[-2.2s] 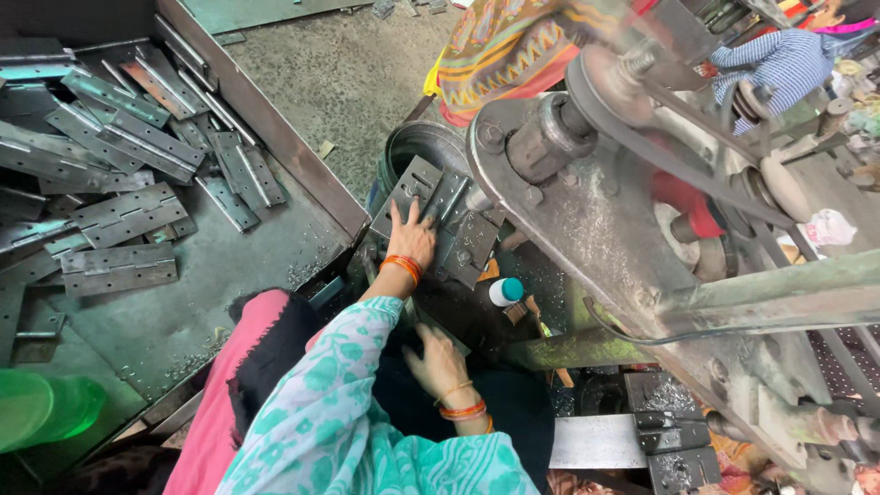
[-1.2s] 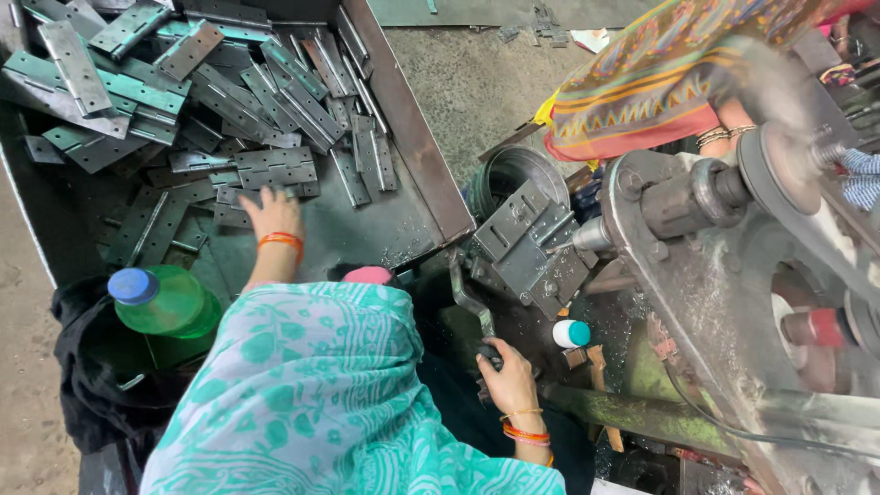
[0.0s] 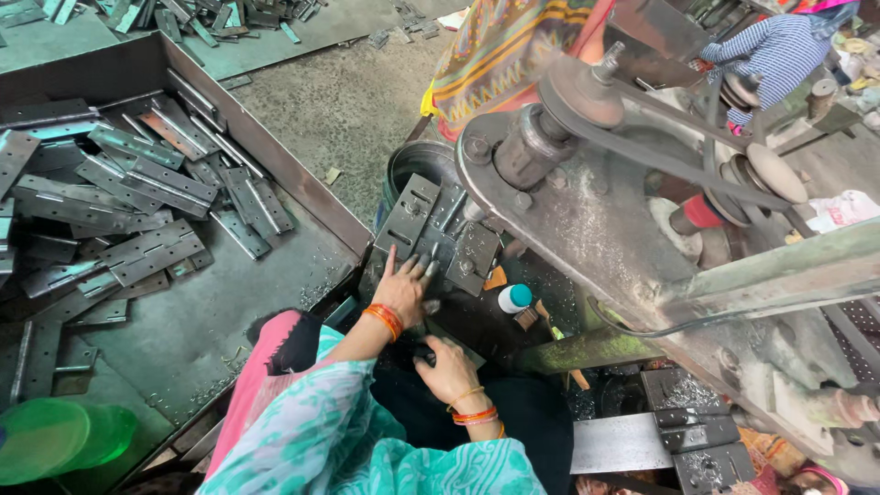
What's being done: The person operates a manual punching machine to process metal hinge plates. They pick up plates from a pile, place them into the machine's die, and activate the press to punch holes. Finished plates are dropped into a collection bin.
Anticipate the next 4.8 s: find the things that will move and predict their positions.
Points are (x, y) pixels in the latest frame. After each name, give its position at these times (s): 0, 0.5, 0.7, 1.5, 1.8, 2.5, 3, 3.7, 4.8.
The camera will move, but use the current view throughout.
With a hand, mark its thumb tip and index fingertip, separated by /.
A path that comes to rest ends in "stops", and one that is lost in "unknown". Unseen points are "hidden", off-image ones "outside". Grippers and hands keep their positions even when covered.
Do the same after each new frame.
steel hinge plate: (429, 261) (443, 238) (447, 232) (446, 226) (449, 226) (450, 225) (452, 206) (455, 208) (442, 281)
bent machine lever with black grip: (422, 352) (426, 349) (427, 354) (426, 356) (423, 366) (421, 364) (419, 359) (417, 369) (437, 370)
left hand: (429, 305)/(429, 259) (434, 265)/(441, 243) (438, 260)/(445, 235) (432, 259)/(432, 250) (431, 263)/(433, 253) (434, 261)/(437, 248) (439, 241)/(438, 233) (440, 240)/(439, 231) (416, 286)/(419, 266)
right hand: (416, 360)/(422, 341) (415, 365)/(426, 340) (417, 373)/(425, 348) (418, 372)/(424, 346) (412, 390)/(417, 361) (413, 380)/(420, 355) (409, 380)/(414, 354) (405, 390)/(412, 362) (459, 310)/(472, 286)

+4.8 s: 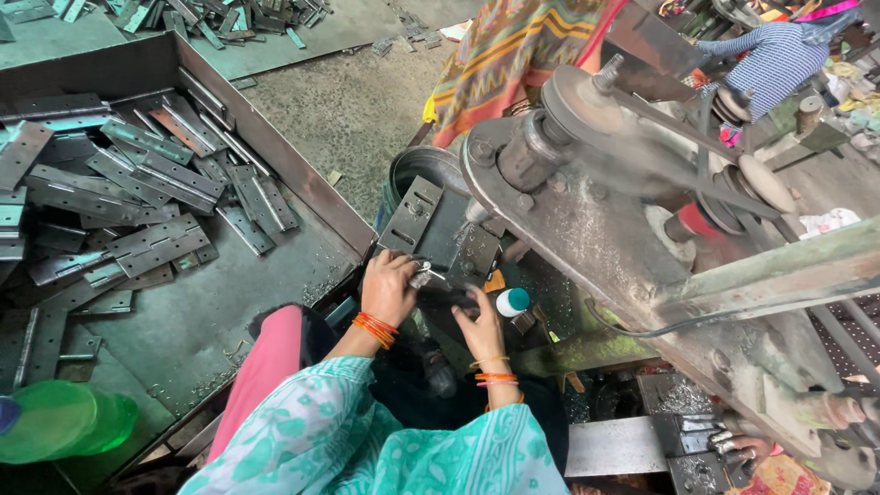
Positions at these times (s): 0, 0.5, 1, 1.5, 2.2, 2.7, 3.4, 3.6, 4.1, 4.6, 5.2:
steel hinge plate: (440, 281) (433, 266) (433, 247) (438, 244) (443, 226) (448, 229) (452, 214) stops
steel hinge plate: (158, 245) (158, 245) (158, 245) (158, 245) (158, 245) (158, 245) (158, 245) (158, 245) (163, 231) (181, 232) (232, 337)
bent machine lever with black grip: (436, 368) (436, 368) (425, 342) (419, 364) (423, 352) (416, 373) (410, 375) (424, 354) (424, 342) (425, 340) (418, 350)
left hand: (414, 285)/(417, 266) (401, 261)/(400, 237) (415, 285)/(419, 266) (417, 278)/(421, 267) (426, 259)/(427, 252) (429, 267)/(431, 259) (435, 254)/(436, 244) (379, 237)/(382, 220) (171, 246)/(164, 234) (207, 270)/(207, 266) (244, 351)/(209, 311)
right hand: (454, 311)/(467, 287) (447, 300)/(448, 284) (418, 351)/(427, 323) (407, 385)/(413, 354) (414, 363)/(422, 337) (405, 389)/(411, 360) (399, 390)/(407, 363) (415, 363)/(420, 339) (417, 349)/(419, 330) (417, 347)/(420, 329) (411, 362)/(416, 345)

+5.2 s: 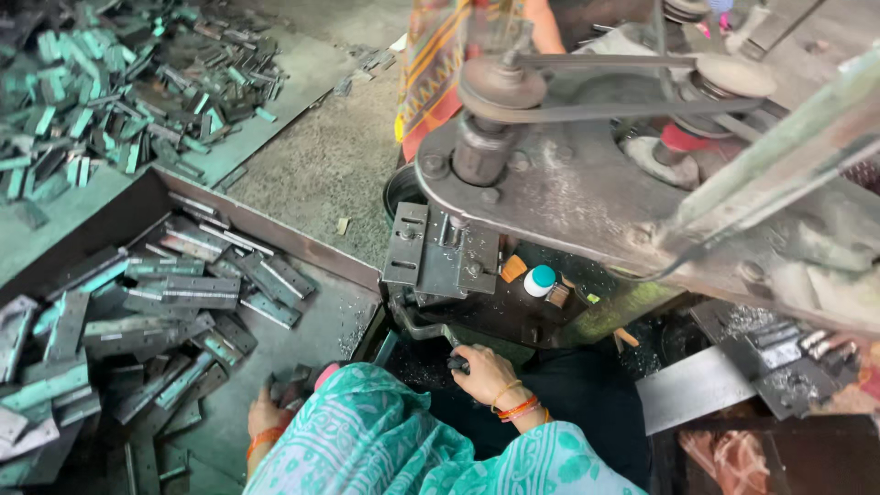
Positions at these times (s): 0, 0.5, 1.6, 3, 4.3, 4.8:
steel hinge plate: (289, 388) (303, 325) (466, 249) (464, 238) (466, 232) (465, 230)
bent machine lever with black grip: (458, 362) (460, 360) (470, 361) (467, 361) (468, 357) (467, 393)
left hand: (307, 398)/(270, 368) (292, 323)/(281, 310) (447, 292)/(462, 267) (450, 273)/(447, 267) (458, 264)/(456, 251) (464, 258)/(461, 246)
right hand: (454, 374)/(456, 357) (455, 369)/(457, 358) (464, 378)/(468, 357) (468, 375)/(468, 352) (464, 374)/(467, 352) (459, 412)/(459, 383)

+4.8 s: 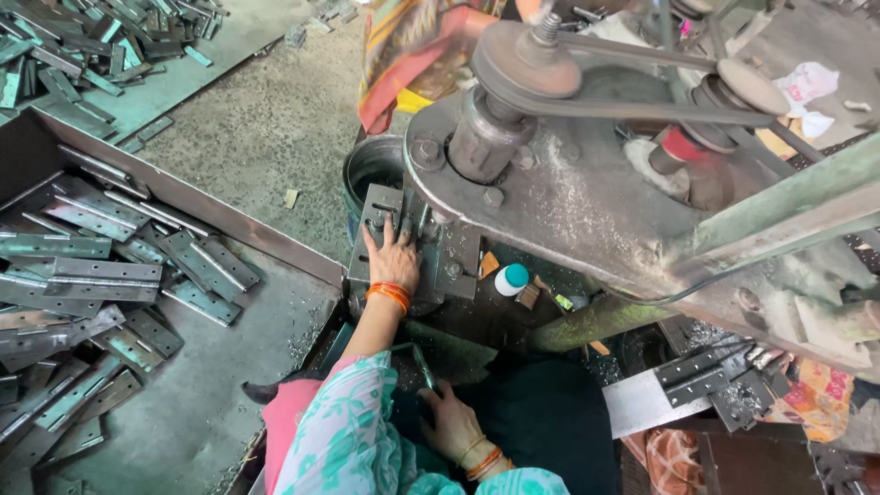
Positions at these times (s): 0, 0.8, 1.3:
steel hinge plate: (419, 230) (410, 263) (448, 272)
bent machine lever with black grip: (430, 400) (429, 363) (455, 385)
left hand: (417, 253)/(412, 238) (408, 300)/(402, 292) (409, 272)/(408, 260)
right hand: (424, 424)/(421, 392) (421, 380)/(426, 355) (469, 293)/(479, 276)

